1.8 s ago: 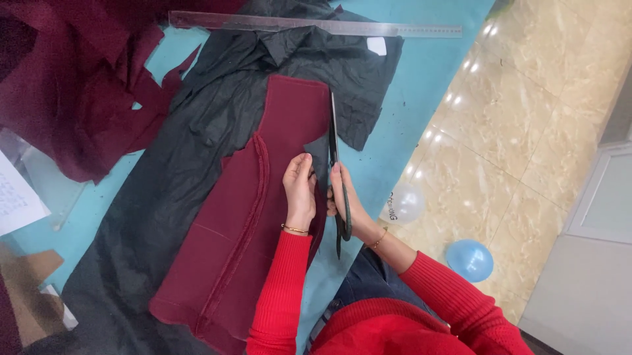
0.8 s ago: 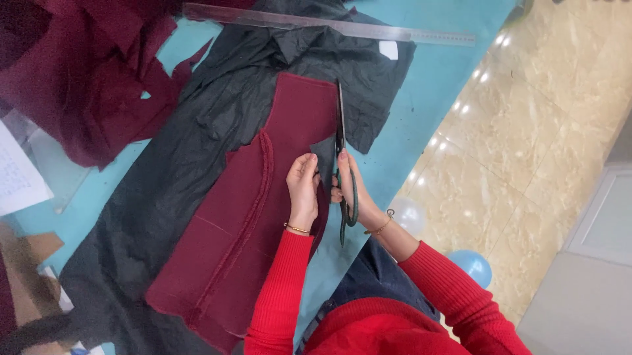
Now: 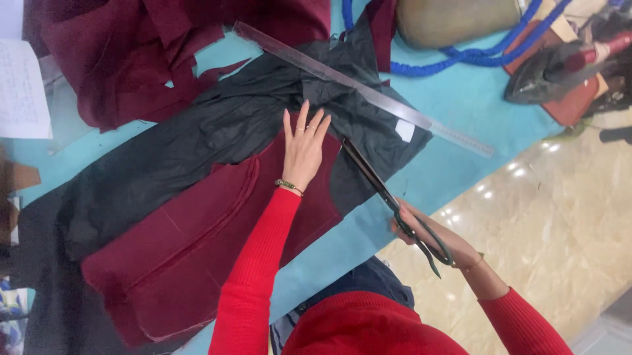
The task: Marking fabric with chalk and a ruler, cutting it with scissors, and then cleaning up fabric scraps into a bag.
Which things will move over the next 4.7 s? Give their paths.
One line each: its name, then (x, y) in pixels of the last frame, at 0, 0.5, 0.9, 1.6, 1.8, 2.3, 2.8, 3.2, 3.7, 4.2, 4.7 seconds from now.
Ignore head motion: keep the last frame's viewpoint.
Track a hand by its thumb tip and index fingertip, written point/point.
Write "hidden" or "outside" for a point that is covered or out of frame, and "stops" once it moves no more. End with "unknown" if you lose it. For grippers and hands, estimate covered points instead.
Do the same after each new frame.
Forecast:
large tailor's scissors: (393, 204) (402, 183) (391, 170) (388, 159) (389, 159) (382, 159) (376, 188) (293, 286) outside outside (284, 320)
left hand: (317, 137)/(326, 120) (314, 140)/(316, 139) (312, 140)/(317, 122) (313, 139)/(314, 127) (313, 139)/(314, 126) (314, 141)/(313, 127) (268, 247)/(240, 236) (216, 317)/(182, 317) (183, 349)/(151, 339) (192, 338)/(155, 328) (227, 337)/(195, 326)
right hand: (400, 205)/(380, 210) (414, 188)/(389, 185) (400, 176)/(381, 167) (390, 167)/(377, 154) (391, 168)/(378, 155) (386, 167)/(373, 153) (395, 197)/(393, 218) (304, 294)/(295, 282) outside outside/(280, 349) (292, 338)/(280, 308)

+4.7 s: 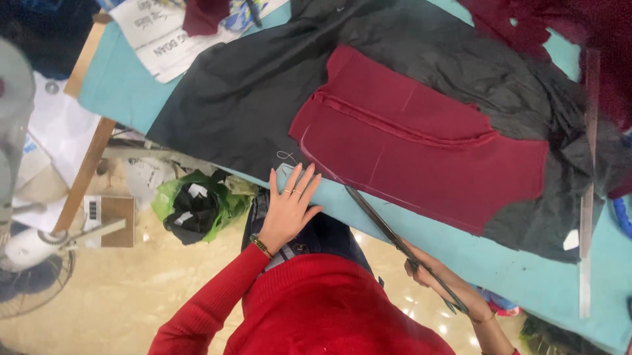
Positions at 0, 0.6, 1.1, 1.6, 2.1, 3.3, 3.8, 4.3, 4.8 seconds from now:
large tailor's scissors: (403, 248) (389, 229) (382, 225) (371, 219) (366, 217) (349, 226) (334, 226) (315, 226) (317, 226)
left hand: (324, 206)/(320, 175) (324, 207)/(316, 176) (324, 207)/(316, 177) (320, 204)/(314, 175) (305, 186)/(303, 161) (289, 152)/(290, 141) stops
right hand: (413, 267)/(393, 236) (394, 243)/(379, 214) (388, 239)/(375, 210) (375, 232)/(363, 204) (367, 229)/(357, 202) (342, 235)/(343, 208) (333, 235)/(331, 210) (311, 234)/(308, 210) (318, 232)/(315, 213)

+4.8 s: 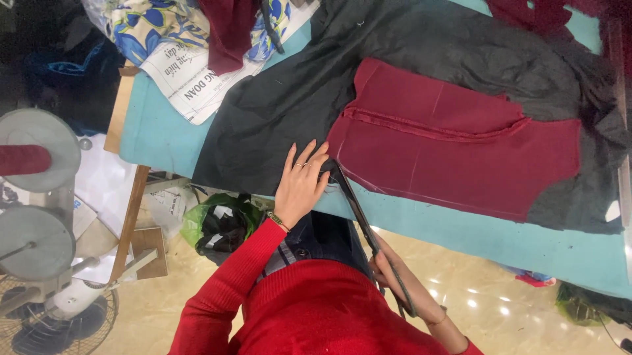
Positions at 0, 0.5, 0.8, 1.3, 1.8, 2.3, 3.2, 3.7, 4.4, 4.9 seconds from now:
large tailor's scissors: (372, 241) (401, 211) (404, 200) (403, 194) (428, 228) (426, 245) (354, 207) (326, 218) (304, 236) (314, 260)
black lining fabric: (446, 44) (446, 44) (446, 44) (446, 44) (446, 44) (446, 44) (413, 45) (426, 49) (436, 61) (436, 61)
left hand: (328, 170)/(327, 156) (328, 169)/(326, 146) (329, 170)/(325, 144) (327, 170)/(319, 140) (345, 138)/(353, 119) (330, 139)/(337, 125) (332, 177)/(328, 179) (303, 144)/(316, 131) (332, 137)/(333, 120) (310, 155)/(331, 118)
right hand: (378, 247)/(365, 226) (408, 214)/(389, 199) (411, 204)/(392, 191) (410, 200)/(394, 185) (437, 242)/(415, 213) (444, 253)/(406, 236) (367, 212)/(351, 202) (326, 226)/(324, 206) (290, 245)/(314, 220) (302, 278)/(317, 246)

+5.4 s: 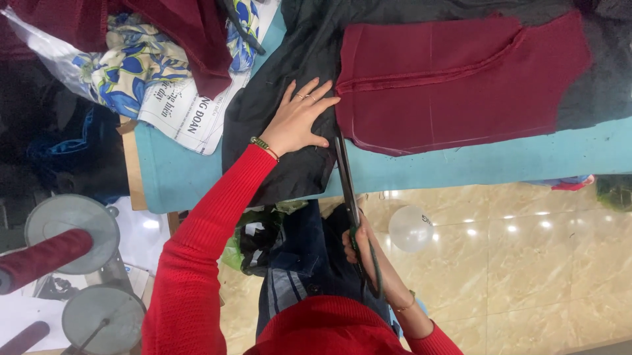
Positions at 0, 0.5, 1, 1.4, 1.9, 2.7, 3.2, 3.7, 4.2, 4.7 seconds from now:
large tailor's scissors: (353, 215) (344, 193) (345, 190) (344, 182) (395, 215) outside outside outside outside outside
left hand: (326, 146)/(336, 101) (329, 144)/(336, 96) (329, 144)/(336, 92) (328, 145)/(336, 91) (327, 143)/(333, 91) (525, 126)/(533, 100) (570, 40)/(594, 30) (570, 41)/(592, 28) (501, 32)/(513, 10) (497, 39)/(506, 43)
right hand: (362, 225)/(351, 206) (347, 206)/(343, 192) (350, 194)/(344, 185) (349, 187)/(342, 180) (402, 228)/(381, 203) (631, 254)/(574, 233) outside/(627, 172) outside/(626, 138) outside outside

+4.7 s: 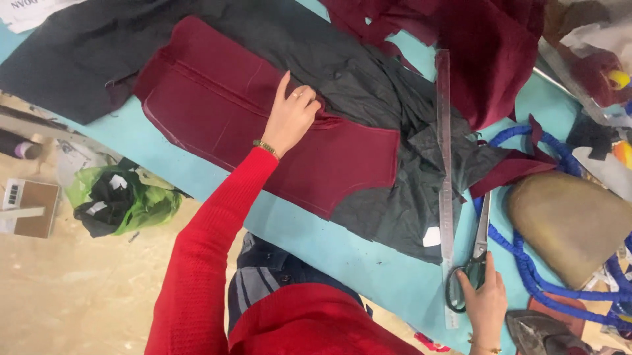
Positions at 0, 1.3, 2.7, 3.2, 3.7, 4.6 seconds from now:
maroon sewn garment panel: (262, 123) (175, 121) hidden hidden outside (568, 192)
left hand: (305, 102)/(311, 110) (178, 156)/(163, 138) (204, 140)/(174, 118) (204, 147)/(177, 125) (195, 149)/(166, 129) (187, 156)/(158, 136)
right hand: (460, 274)/(491, 252) (258, 125)/(247, 115) unknown

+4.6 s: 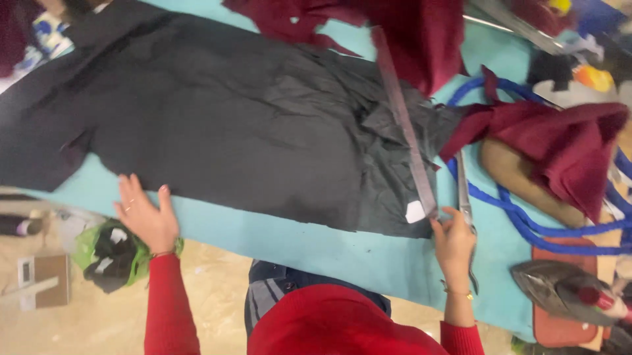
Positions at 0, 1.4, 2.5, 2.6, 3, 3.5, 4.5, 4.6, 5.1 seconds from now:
long metal ruler: (413, 158) (392, 123) (163, 164) (157, 151) (194, 160) (186, 154) (192, 152) (166, 141) (161, 143)
white tailor's chalk: (415, 211) (415, 211) (415, 211) (415, 211) (413, 207) (414, 213) (358, 142) (354, 144) (349, 143)
left hand: (163, 187)/(131, 176) (102, 168)/(77, 154) (105, 162)/(122, 161) (109, 160)/(125, 158) (142, 159)/(145, 148) (144, 153)/(143, 143) (151, 155)/(151, 144) stops
right hand: (431, 223)/(443, 211) (459, 206)/(463, 210) (276, 165)/(281, 148) (332, 149)/(336, 139) (408, 207)/(422, 206) (404, 210)/(425, 213) (360, 138)/(368, 129) (354, 143)/(359, 137) (357, 144)/(362, 149)

